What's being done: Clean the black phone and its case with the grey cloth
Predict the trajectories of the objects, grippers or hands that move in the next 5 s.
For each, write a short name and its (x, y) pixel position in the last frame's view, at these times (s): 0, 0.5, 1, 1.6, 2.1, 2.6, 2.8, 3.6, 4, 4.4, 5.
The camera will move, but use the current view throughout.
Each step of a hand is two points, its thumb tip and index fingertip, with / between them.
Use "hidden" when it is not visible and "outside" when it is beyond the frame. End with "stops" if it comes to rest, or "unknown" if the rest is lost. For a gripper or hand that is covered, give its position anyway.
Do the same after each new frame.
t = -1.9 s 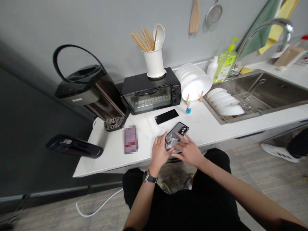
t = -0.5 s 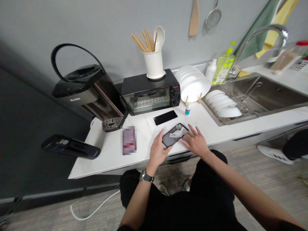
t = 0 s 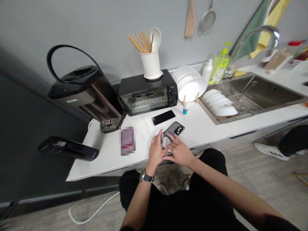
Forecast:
grey cloth: (166, 142) (172, 132) (165, 137) (165, 137) (174, 131) (180, 128) (173, 130) (165, 143) (176, 130) (174, 133) (169, 141)
right hand: (163, 157)/(167, 149) (168, 147)/(173, 139) (163, 149)/(164, 135) (162, 152)/(165, 143) (169, 139)/(173, 133) (177, 137)/(180, 131) (169, 141)/(173, 133) (164, 158)/(164, 149) (173, 138)/(174, 132) (175, 143)/(175, 138) (170, 152)/(169, 147)

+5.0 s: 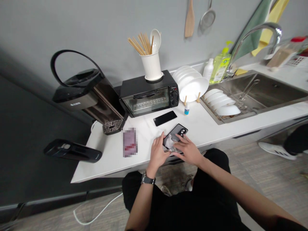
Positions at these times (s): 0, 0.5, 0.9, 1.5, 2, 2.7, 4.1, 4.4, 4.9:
grey cloth: (171, 142) (168, 145) (178, 133) (180, 132) (171, 143) (167, 144) (170, 135) (177, 129) (171, 134)
right hand: (173, 154)/(172, 148) (166, 159)/(165, 150) (177, 138)/(178, 132) (181, 139)/(183, 133) (172, 157)/(171, 149) (163, 155)/(165, 150) (170, 145)/(170, 134) (174, 136)/(175, 128) (171, 142)/(172, 132)

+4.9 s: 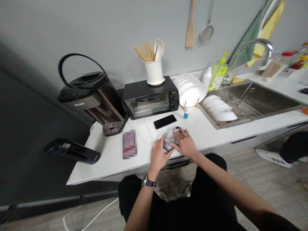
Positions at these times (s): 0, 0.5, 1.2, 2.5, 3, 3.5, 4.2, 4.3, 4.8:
grey cloth: (171, 137) (167, 141) (173, 138) (178, 136) (179, 134) (173, 141) (170, 142) (176, 136) (174, 134)
right hand: (170, 144)/(172, 135) (163, 153)/(165, 141) (171, 148)/(169, 139) (179, 144)/(178, 138) (180, 143)/(179, 135) (179, 149)/(176, 142) (173, 144)/(171, 138) (178, 139)/(177, 133) (173, 146)/(174, 137)

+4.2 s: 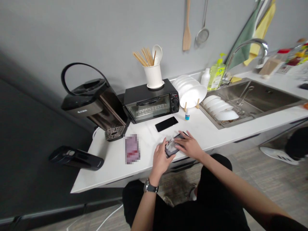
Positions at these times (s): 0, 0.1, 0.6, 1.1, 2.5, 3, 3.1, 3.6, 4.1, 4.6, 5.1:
grey cloth: (172, 144) (178, 138) (176, 137) (173, 139) (171, 142) (178, 133) (172, 141) (170, 145) (179, 133) (170, 148) (199, 130)
left hand: (173, 154)/(166, 138) (174, 154)/(167, 137) (174, 153)/(167, 139) (174, 153)/(167, 139) (172, 153)/(166, 139) (174, 153)/(166, 139) (173, 153)/(166, 139) (173, 153)/(167, 139) (174, 152)/(167, 138) (173, 153)/(167, 143) (169, 147)/(167, 145)
right hand: (176, 147)/(173, 141) (180, 141)/(179, 135) (176, 148)/(176, 139) (176, 148)/(175, 138) (170, 153)/(169, 145) (174, 145)/(174, 137) (171, 156)/(170, 144) (171, 155)/(169, 148) (176, 142)/(176, 136) (177, 148)/(177, 149) (200, 130)/(200, 134)

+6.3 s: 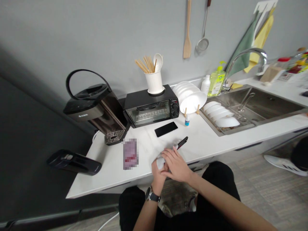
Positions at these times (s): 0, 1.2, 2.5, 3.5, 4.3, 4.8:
grey cloth: (162, 161) (162, 158) (163, 158) (163, 159) (174, 145) (168, 153)
right hand: (162, 171)/(162, 155) (160, 169)/(160, 153) (159, 177)/(156, 159) (167, 170)/(161, 154) (169, 139)/(169, 138) (167, 143)/(169, 146)

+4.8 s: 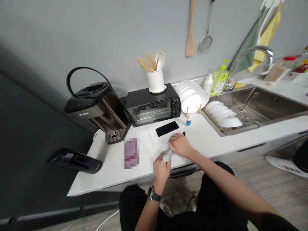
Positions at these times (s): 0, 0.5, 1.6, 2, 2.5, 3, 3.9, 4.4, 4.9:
grey cloth: (169, 153) (167, 154) (164, 161) (178, 140) (173, 148) (165, 161) (180, 142) (178, 142) (181, 140)
left hand: (167, 157)/(169, 155) (168, 157)/(169, 154) (166, 162)/(168, 160) (169, 156)/(171, 153) (168, 158)/(170, 158) (166, 161)/(169, 160) (172, 151)/(171, 151) stops
right hand: (168, 143)/(170, 145) (166, 145)/(167, 148) (161, 154)/(161, 156) (175, 134)/(174, 138) (172, 140)/(172, 143) (162, 153)/(163, 155) (177, 136)/(176, 139) (176, 135)/(175, 137) (179, 134)/(177, 136)

